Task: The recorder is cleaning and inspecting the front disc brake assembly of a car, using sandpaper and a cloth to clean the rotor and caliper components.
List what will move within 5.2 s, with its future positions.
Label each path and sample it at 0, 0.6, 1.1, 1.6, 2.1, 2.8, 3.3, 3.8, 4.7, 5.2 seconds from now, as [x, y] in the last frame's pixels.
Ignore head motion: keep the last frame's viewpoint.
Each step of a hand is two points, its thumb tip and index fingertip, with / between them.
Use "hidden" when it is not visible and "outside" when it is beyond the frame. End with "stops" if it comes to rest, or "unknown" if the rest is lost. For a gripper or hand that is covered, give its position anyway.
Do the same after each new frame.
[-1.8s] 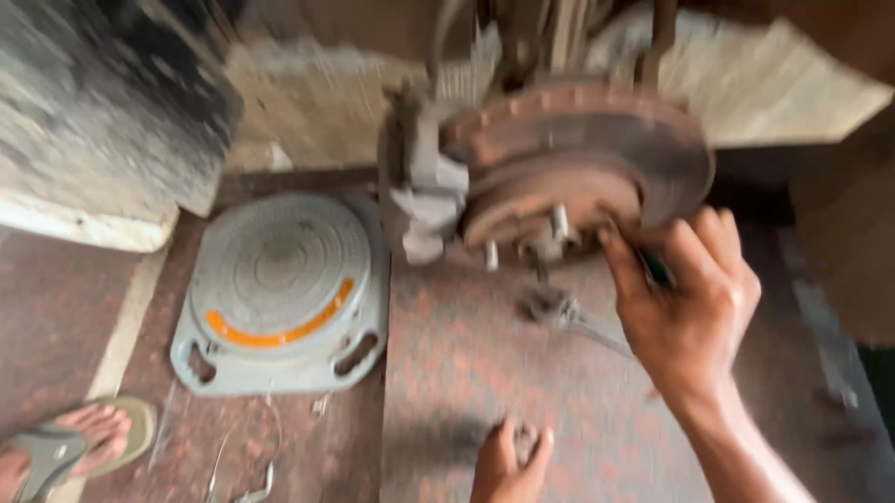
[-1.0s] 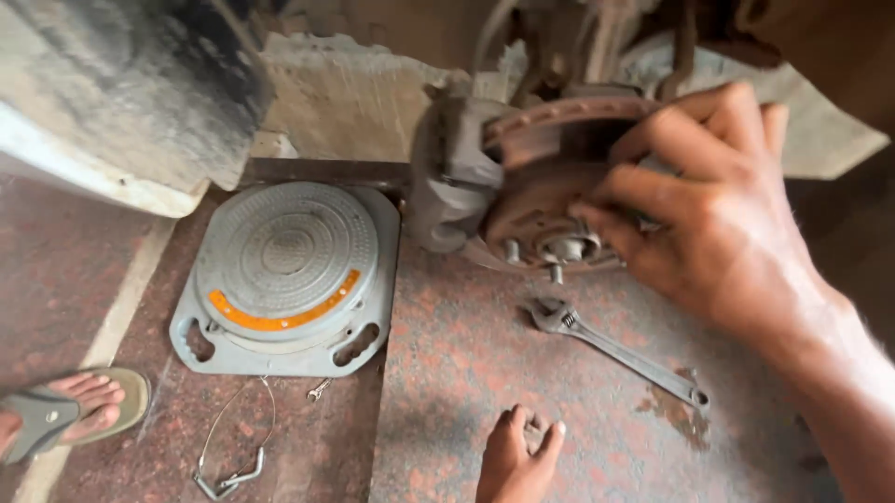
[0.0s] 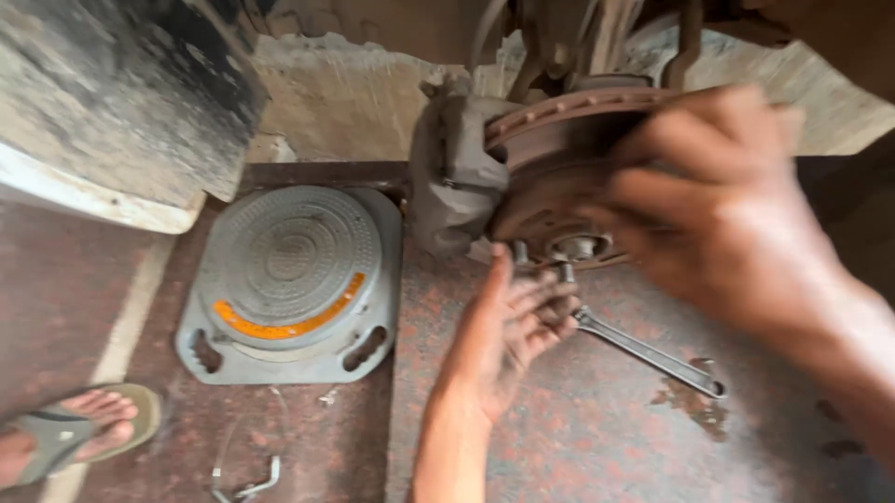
rusty brake disc rotor: [576, 175] [576, 175] [576, 175] [576, 175] [576, 175] [603, 182] [601, 179] [613, 180] [616, 181] [643, 172]
red and green sandpaper piece: hidden hidden [678, 231] [650, 213] [824, 264] hidden hidden hidden [608, 305] [705, 245]
left hand: [495, 250]/[561, 279] [495, 254]/[583, 278] [500, 249]/[582, 277] [501, 249]/[580, 279] [512, 245]/[591, 279] [502, 247]/[578, 269] [561, 220]/[568, 264] [523, 245]/[575, 285] [614, 221]/[575, 242] [602, 215]/[591, 129]
right hand: [588, 226]/[604, 213] [600, 219]/[616, 203] [631, 218]/[663, 205] [612, 206]/[637, 197] [760, 260]/[784, 251] [581, 228]/[665, 282] [634, 246]/[628, 255] [707, 236]/[694, 251] [651, 241]/[593, 282] [712, 253]/[732, 225]

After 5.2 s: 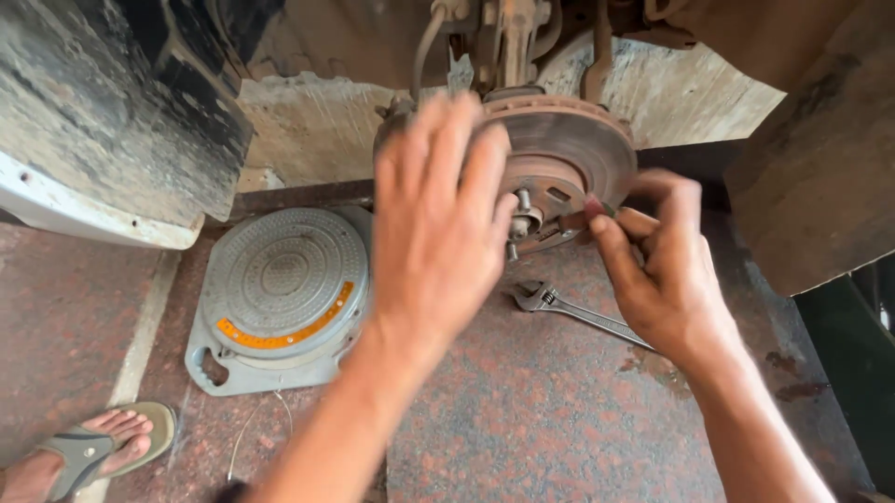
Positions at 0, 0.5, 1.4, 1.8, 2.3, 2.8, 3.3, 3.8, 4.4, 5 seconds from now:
red and green sandpaper piece: [604, 217] [593, 208] [566, 175] [552, 184] [544, 181] hidden hidden hidden hidden [577, 196]
left hand: [514, 200]/[486, 130] [470, 191]/[513, 128] [482, 196]/[502, 170] [488, 200]/[501, 174] [482, 198]/[492, 177] [472, 196]/[485, 178] [449, 192]/[486, 181] [439, 194]/[477, 185] [450, 200]/[485, 188] [451, 207]/[481, 183]
right hand: [609, 222]/[623, 197] [561, 202]/[575, 184] [539, 184]/[561, 172] [544, 196]/[568, 181] [543, 197]/[561, 179] [535, 197]/[548, 172] [543, 197]/[551, 170] [559, 213]/[533, 190] [546, 209]/[561, 188] [568, 201]/[580, 201]

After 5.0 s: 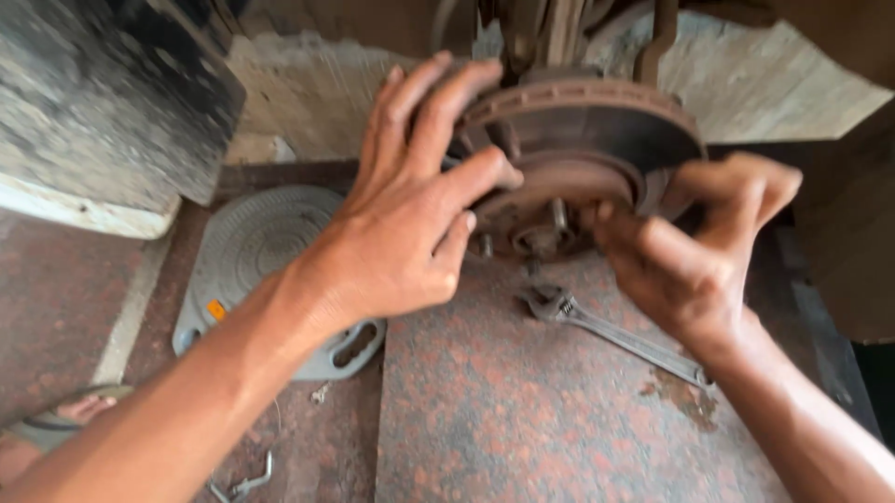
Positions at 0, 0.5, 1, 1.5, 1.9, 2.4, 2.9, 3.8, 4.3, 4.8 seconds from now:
red and green sandpaper piece: [613, 219] [654, 224] [602, 221] [610, 245] [621, 227] [619, 236] [620, 240] [640, 246] [572, 207] [503, 168]
left hand: [464, 221]/[501, 199] [476, 235]/[500, 201] [477, 242]/[502, 167] [476, 239]/[498, 166] [471, 245]/[496, 166] [471, 245]/[499, 164] [478, 243]/[500, 159] [468, 238]/[489, 161] [441, 218]/[445, 127] [436, 216]/[431, 121]
right hand: [602, 223]/[617, 227] [604, 241]/[618, 228] [590, 234]/[629, 224] [587, 238]/[615, 232] [593, 234]/[625, 239] [597, 235]/[620, 232] [601, 235]/[621, 229] [605, 234]/[629, 213] [553, 236]/[526, 215] [519, 239]/[488, 191]

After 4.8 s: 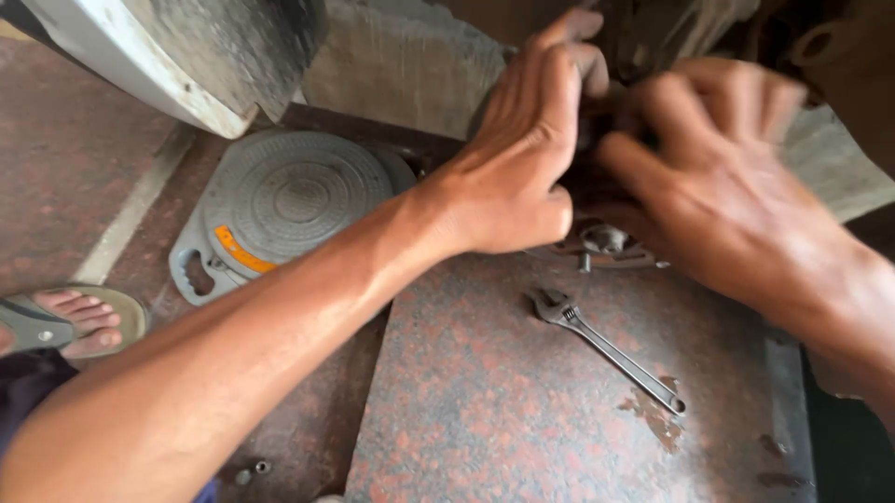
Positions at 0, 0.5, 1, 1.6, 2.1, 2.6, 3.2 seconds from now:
red and green sandpaper piece: [636, 140] [719, 206] [561, 317] [564, 235] [615, 222] [623, 209] hidden
left hand: [546, 174]/[592, 78] [539, 191]/[595, 103] [582, 305]/[590, 295] [572, 251]/[562, 243] [580, 232]/[597, 213] [596, 209]/[601, 203] [588, 229]/[597, 213]
right hand: [627, 211]/[615, 159] [662, 234]/[698, 197] [595, 310]/[578, 289] [762, 500]/[715, 418] unknown

